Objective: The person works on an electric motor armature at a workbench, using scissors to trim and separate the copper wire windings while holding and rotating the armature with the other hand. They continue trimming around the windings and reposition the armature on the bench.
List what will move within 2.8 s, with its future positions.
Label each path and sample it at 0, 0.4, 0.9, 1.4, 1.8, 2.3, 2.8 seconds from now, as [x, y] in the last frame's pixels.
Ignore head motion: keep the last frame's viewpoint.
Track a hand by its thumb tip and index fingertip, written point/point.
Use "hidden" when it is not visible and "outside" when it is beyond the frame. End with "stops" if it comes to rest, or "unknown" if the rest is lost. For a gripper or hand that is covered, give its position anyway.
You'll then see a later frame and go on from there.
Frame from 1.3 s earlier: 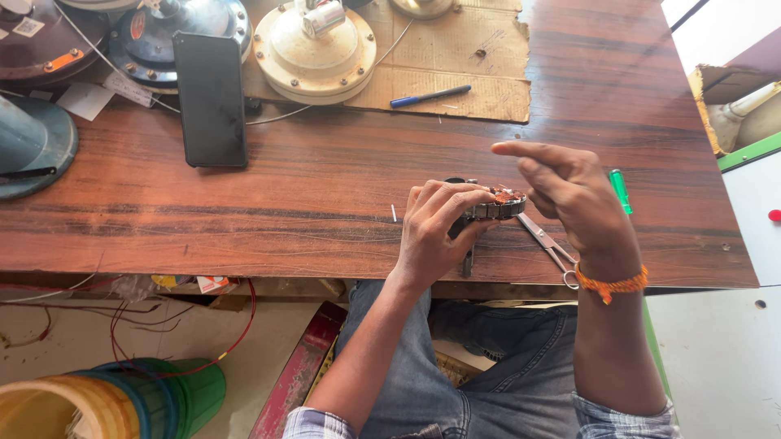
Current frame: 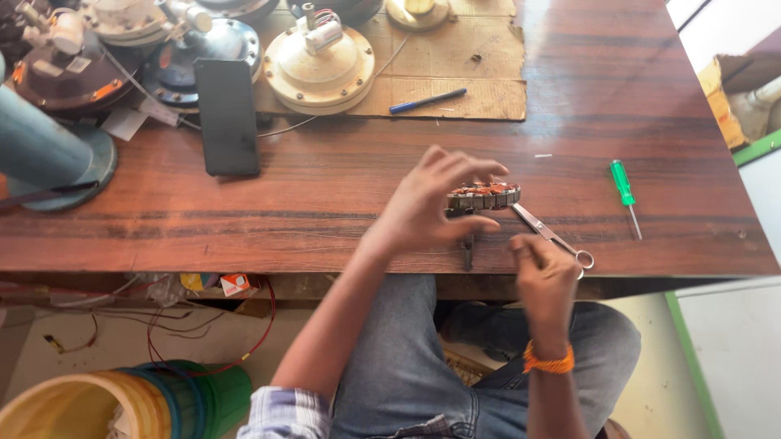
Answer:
left hand: [490, 218]/[494, 170] [495, 215]/[488, 189] [499, 215]/[486, 182] [472, 193]/[479, 144] [479, 190]/[482, 167] [492, 215]/[487, 191] [488, 217]/[476, 165]
right hand: [518, 238]/[515, 241] [547, 180]/[547, 173] [486, 140]/[488, 137] [485, 217]/[487, 217] [480, 235]/[483, 242] [552, 198]/[556, 197] [489, 152]/[488, 150]

